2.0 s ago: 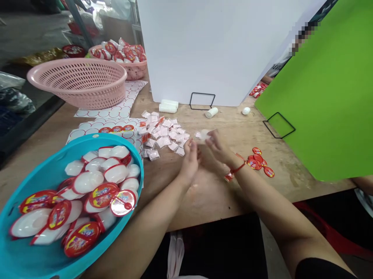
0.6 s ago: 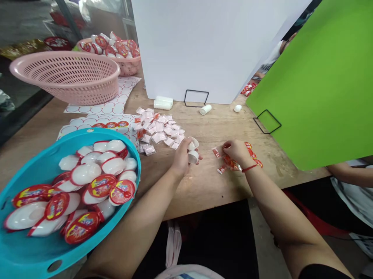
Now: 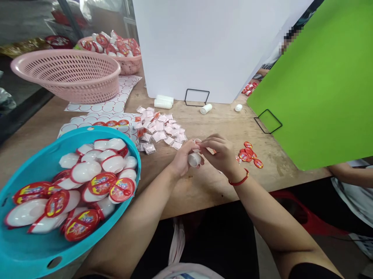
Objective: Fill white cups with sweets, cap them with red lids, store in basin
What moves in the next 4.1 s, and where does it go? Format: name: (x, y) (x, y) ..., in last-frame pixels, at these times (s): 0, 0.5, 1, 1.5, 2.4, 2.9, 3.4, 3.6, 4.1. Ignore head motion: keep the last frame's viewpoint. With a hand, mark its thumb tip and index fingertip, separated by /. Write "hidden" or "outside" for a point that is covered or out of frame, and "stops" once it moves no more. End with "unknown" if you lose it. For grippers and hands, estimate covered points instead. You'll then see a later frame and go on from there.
white plastic cup: (196, 144) (198, 146) (204, 153) (211, 153) (206, 154) (95, 189) (100, 188) stops
white plastic cup: (194, 160) (195, 160) (195, 160) (195, 164) hidden hidden (190, 145) (182, 142) (158, 133)
red oval lid: hidden (244, 152) (208, 148) (210, 148) (207, 149) (95, 196) (100, 185) stops
left hand: (200, 146)/(200, 145) (202, 147)/(201, 147) (208, 150)/(203, 145) (211, 152)/(212, 155) (215, 154)/(210, 151) unknown
right hand: (200, 145)/(196, 149) (240, 157)/(235, 148) (216, 151)/(208, 144) (209, 159)/(204, 149) (210, 156)/(205, 151) (101, 173)/(99, 142) (209, 148)/(210, 145) (194, 143)/(193, 140) (180, 147)/(180, 150)

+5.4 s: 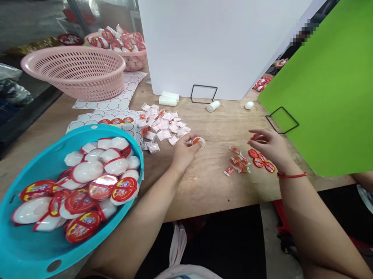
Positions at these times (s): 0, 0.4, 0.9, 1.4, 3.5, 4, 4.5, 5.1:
white plastic cup: (199, 143) (192, 143) (203, 140) (206, 138) (115, 179) stops
red oval lid: (258, 138) (193, 139) (203, 135) (207, 132) (106, 178) stops
bunch of pink sweet packets: hidden hidden hidden hidden (176, 136) (179, 133) (204, 146) (206, 142)
left hand: (204, 142)/(200, 136) (198, 145)/(193, 133) (202, 140)/(199, 128) (207, 139)/(203, 131) unknown
right hand: (247, 141)/(246, 134) (196, 145)/(189, 139) (199, 144)/(197, 136) (206, 144)/(203, 134) (194, 135)/(188, 131) (218, 156)/(212, 154) (222, 153)/(217, 151) (207, 110)/(212, 101)

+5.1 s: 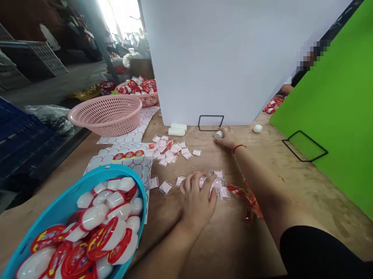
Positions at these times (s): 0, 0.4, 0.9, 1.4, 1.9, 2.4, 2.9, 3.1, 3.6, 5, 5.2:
stack of white cups: (219, 135) (211, 179) (211, 184) (200, 175) (208, 182) (207, 179) (224, 186) (219, 189) (195, 168) hidden hidden
white plastic cup: hidden hidden hidden (213, 184) (212, 195) (211, 207) stops
white plastic cup: hidden hidden hidden hidden hidden hidden hidden hidden hidden (190, 174) (184, 167)
left hand: (210, 187)/(215, 175) (207, 182)/(204, 167) (213, 187)/(211, 182) (203, 177)/(200, 170) (212, 183)/(203, 171) (211, 178)/(202, 173) (215, 177)/(215, 188) (206, 174)/(215, 186) (196, 166)/(191, 159) (192, 176)/(194, 164) (186, 172)/(185, 160)
right hand: (215, 138)/(219, 129) (208, 171)/(205, 172) (218, 171)/(214, 176) (214, 191)/(205, 177) (215, 176)/(215, 170) (216, 189)/(210, 170) (217, 187)/(211, 179) (225, 182)/(218, 174) (219, 170)/(219, 169) (251, 132)/(263, 124) (248, 128)/(254, 123)

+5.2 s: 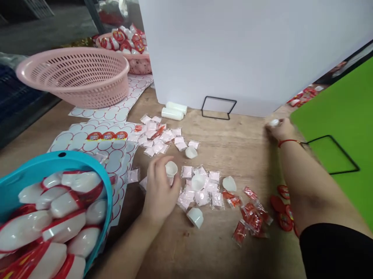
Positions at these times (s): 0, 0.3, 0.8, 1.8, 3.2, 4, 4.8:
white plastic cup: (273, 124) (272, 133) hidden hidden hidden hidden hidden
white plastic cup: hidden hidden hidden (190, 184) (209, 217) (213, 219) (222, 240)
white plastic cup: (171, 169) (167, 162) (162, 172) stops
red oval lid: hidden hidden hidden hidden (305, 274) (280, 202) (223, 245)
left hand: (173, 174)/(173, 159) (170, 166)/(167, 150) (192, 184)/(194, 171) (192, 195)/(198, 175) (221, 243)/(224, 206) (221, 230)/(218, 200) (230, 261)/(228, 210)
right hand: (262, 124)/(271, 119) (267, 139)/(274, 125) (214, 201)/(207, 179) (210, 208)/(201, 201) (217, 219)/(212, 221) (274, 206)/(275, 194) (214, 254)/(214, 229)

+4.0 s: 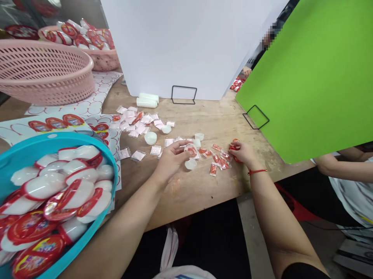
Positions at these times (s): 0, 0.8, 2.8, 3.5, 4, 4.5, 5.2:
white plastic cup: (191, 164) (191, 164) hidden (185, 151) (188, 151) stops
red oval lid: (234, 146) (196, 150) hidden hidden hidden hidden hidden
red sweet packet: hidden hidden hidden (205, 150) (207, 148) (193, 148) (191, 151)
left hand: (196, 151)/(193, 142) (201, 157)/(198, 142) (191, 163)/(192, 158) (183, 155)/(190, 145) (183, 157)/(192, 145) (192, 147)/(193, 141) (194, 149)/(191, 140)
right hand: (231, 149)/(231, 143) (194, 163)/(191, 150) (152, 140)/(157, 121) (204, 154)/(203, 146) (202, 150)/(203, 148) (194, 150)/(189, 147) (230, 141)/(236, 134)

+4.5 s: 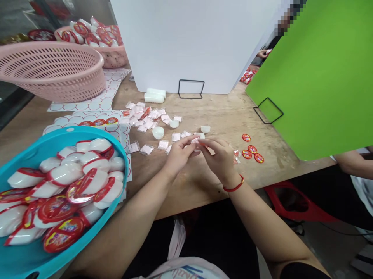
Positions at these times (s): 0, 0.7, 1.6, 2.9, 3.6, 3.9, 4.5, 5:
white plastic cup: (196, 143) (197, 145) (197, 150) (198, 145) (192, 139) (94, 185) hidden hidden
red oval lid: (246, 137) (245, 137) (195, 146) (193, 139) (185, 134) (67, 182) hidden hidden
left hand: (200, 141)/(200, 136) (201, 143)/(198, 135) (196, 148)/(193, 137) (194, 145)/(196, 133) (181, 133)/(190, 128) (171, 130)/(165, 120) (183, 135)/(182, 127) (192, 139)/(191, 133)
right hand: (201, 144)/(197, 141) (239, 136)/(245, 129) (196, 156)/(190, 143) (195, 154)/(196, 137) (186, 145)/(189, 133) (67, 206)/(76, 172) (61, 202)/(76, 150) (39, 234)/(42, 178)

